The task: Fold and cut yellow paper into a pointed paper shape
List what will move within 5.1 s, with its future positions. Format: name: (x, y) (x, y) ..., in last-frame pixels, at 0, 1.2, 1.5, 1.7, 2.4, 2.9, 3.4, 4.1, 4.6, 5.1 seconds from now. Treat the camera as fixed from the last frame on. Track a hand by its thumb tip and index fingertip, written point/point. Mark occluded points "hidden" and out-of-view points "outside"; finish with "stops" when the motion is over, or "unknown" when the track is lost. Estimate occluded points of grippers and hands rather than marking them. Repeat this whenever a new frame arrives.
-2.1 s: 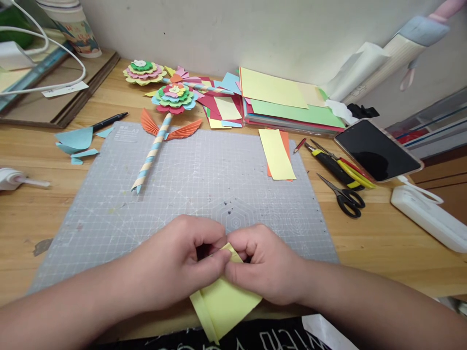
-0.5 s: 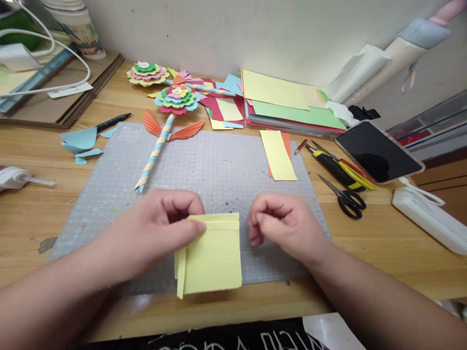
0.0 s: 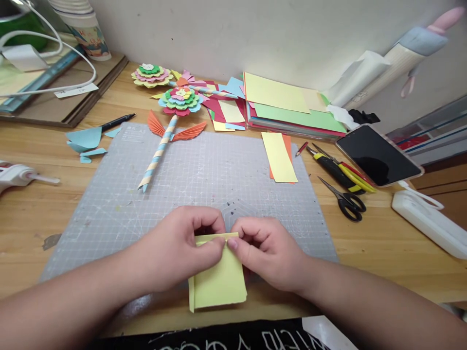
folded yellow paper square: (217, 272) (229, 238) (251, 248) (234, 197) (227, 201) (231, 210) stops
left hand: (224, 246)/(217, 252) (217, 208)/(210, 224) (215, 221)/(226, 223) (215, 203)/(206, 214) (214, 202)/(208, 176) (227, 215)/(219, 192) (212, 213)/(214, 205) (222, 230)/(215, 237) (221, 227)/(218, 234) (225, 223)/(218, 229)
right hand: (225, 242)/(242, 256) (243, 212)/(245, 226) (241, 210)/(234, 232) (258, 201)/(233, 205) (249, 203)/(258, 169) (231, 232)/(225, 236) (229, 227)/(227, 234) (227, 228)/(225, 234) (243, 227)/(240, 234) (244, 219)/(248, 231)

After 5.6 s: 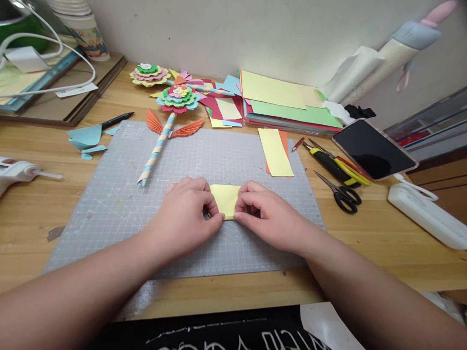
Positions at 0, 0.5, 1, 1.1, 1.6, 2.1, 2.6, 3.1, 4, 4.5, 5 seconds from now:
folded yellow paper square: (225, 201) (224, 201) (224, 202) (224, 201) (220, 201) (217, 200) (215, 200) (215, 198) (224, 202) (227, 202) (232, 201)
left hand: (221, 213)/(213, 221) (223, 212)/(212, 221) (223, 212)/(212, 221) (222, 210)/(210, 220) (211, 212)/(212, 215) (209, 210)/(213, 215) (209, 211)/(213, 215) (210, 211)/(213, 215) (216, 212)/(213, 217) (222, 212)/(215, 214) (230, 213)/(222, 218)
right hand: (238, 214)/(241, 221) (239, 212)/(244, 218) (237, 211)/(245, 218) (236, 211)/(244, 218) (227, 216)/(230, 219) (221, 215)/(221, 221) (224, 216)/(222, 220) (216, 217)/(219, 220) (237, 212)/(243, 220) (242, 211)/(248, 219) (241, 210)/(248, 217)

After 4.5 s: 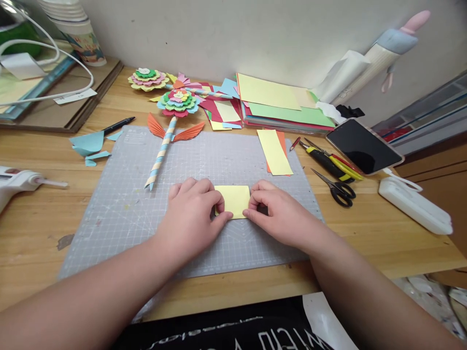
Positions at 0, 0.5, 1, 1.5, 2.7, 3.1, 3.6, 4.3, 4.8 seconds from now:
folded yellow paper square: (233, 201) (238, 200) (239, 200) (240, 201) (238, 202) (238, 199) (237, 201) (233, 204) (235, 218)
left hand: (229, 211)/(222, 214) (236, 212)/(228, 217) (237, 209)/(232, 206) (230, 208)/(232, 205) (227, 207)/(230, 205) (226, 208)/(231, 206) (222, 202)/(231, 206) (226, 214)/(234, 211) (223, 209)/(222, 214)
right hand: (247, 210)/(254, 217) (246, 209)/(254, 215) (245, 223)/(239, 218) (239, 237)/(231, 218) (243, 237)/(233, 222) (230, 233)/(231, 239) (234, 229)/(227, 227) (241, 213)/(246, 220) (242, 213)/(239, 222)

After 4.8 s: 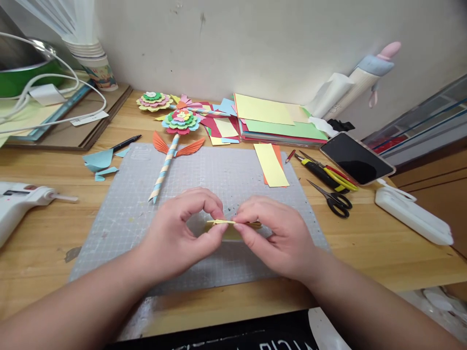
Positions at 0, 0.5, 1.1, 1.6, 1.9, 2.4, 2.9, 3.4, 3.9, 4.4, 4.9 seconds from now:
folded yellow paper square: (233, 230) (230, 246) (235, 230) (242, 238) (240, 240) (223, 202) (223, 210) (222, 212) (223, 209) (226, 210) (228, 210)
left hand: (222, 222)/(221, 227) (224, 232)/(224, 244) (223, 215)/(220, 223) (224, 228)/(226, 241) (228, 230)/(223, 242) (214, 212)/(215, 226) (218, 224)/(215, 233) (224, 230)/(219, 237) (230, 228)/(228, 233) (228, 226)/(228, 234) (225, 227)/(225, 232)
right hand: (239, 226)/(237, 234) (245, 236)/(249, 248) (243, 220)/(241, 219) (248, 228)/(251, 238) (243, 230)/(245, 239) (244, 200)/(242, 217) (237, 225)/(231, 232) (243, 232)/(232, 234) (243, 232)/(235, 237) (243, 231)/(235, 236) (245, 233)/(237, 241)

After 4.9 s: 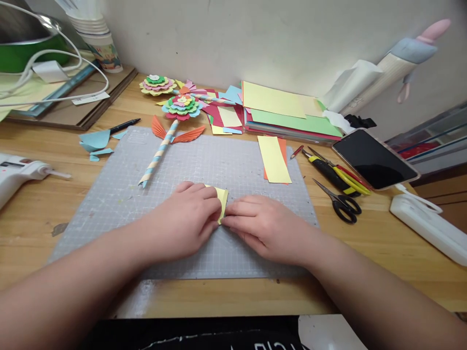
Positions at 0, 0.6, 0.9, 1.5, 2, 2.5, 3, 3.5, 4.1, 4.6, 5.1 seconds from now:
folded yellow paper square: (219, 201) (216, 204) (217, 204) (214, 203) (211, 202) (209, 202) stops
left hand: (213, 219)/(213, 224) (214, 215)/(209, 220) (215, 215)/(209, 219) (207, 215)/(200, 216) (206, 213)/(196, 213) (197, 210)/(191, 212) (197, 211)/(187, 214) (193, 207)/(185, 208) (192, 207)/(186, 207) (192, 208)/(190, 210) (191, 213)/(194, 219)
right hand: (233, 228)/(224, 234) (235, 231)/(222, 237) (235, 230)/(221, 235) (231, 231)/(218, 233) (222, 237)/(212, 227) (220, 238)/(209, 224) (220, 238)/(208, 225) (213, 235)/(202, 221) (203, 231)/(190, 219) (214, 231)/(204, 225) (213, 227)/(204, 226)

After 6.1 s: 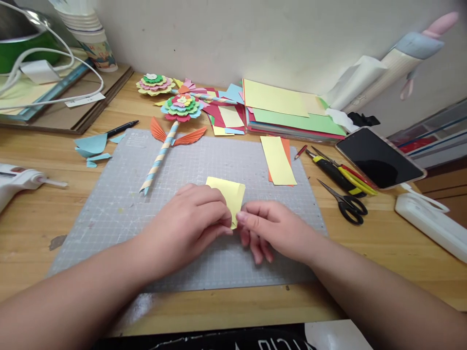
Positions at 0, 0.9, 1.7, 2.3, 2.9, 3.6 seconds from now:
folded yellow paper square: (227, 199) (236, 189) (243, 193) (248, 193) (251, 194) (240, 189)
left hand: (229, 225)/(225, 231) (240, 213)/(230, 224) (244, 216)/(235, 238) (246, 216)/(239, 240) (250, 221)/(247, 248) (242, 217)/(232, 226)
right hand: (235, 214)/(244, 233) (235, 205)/(239, 240) (240, 212)/(236, 240) (243, 213)/(237, 240) (241, 217)/(239, 244) (230, 220)/(231, 244)

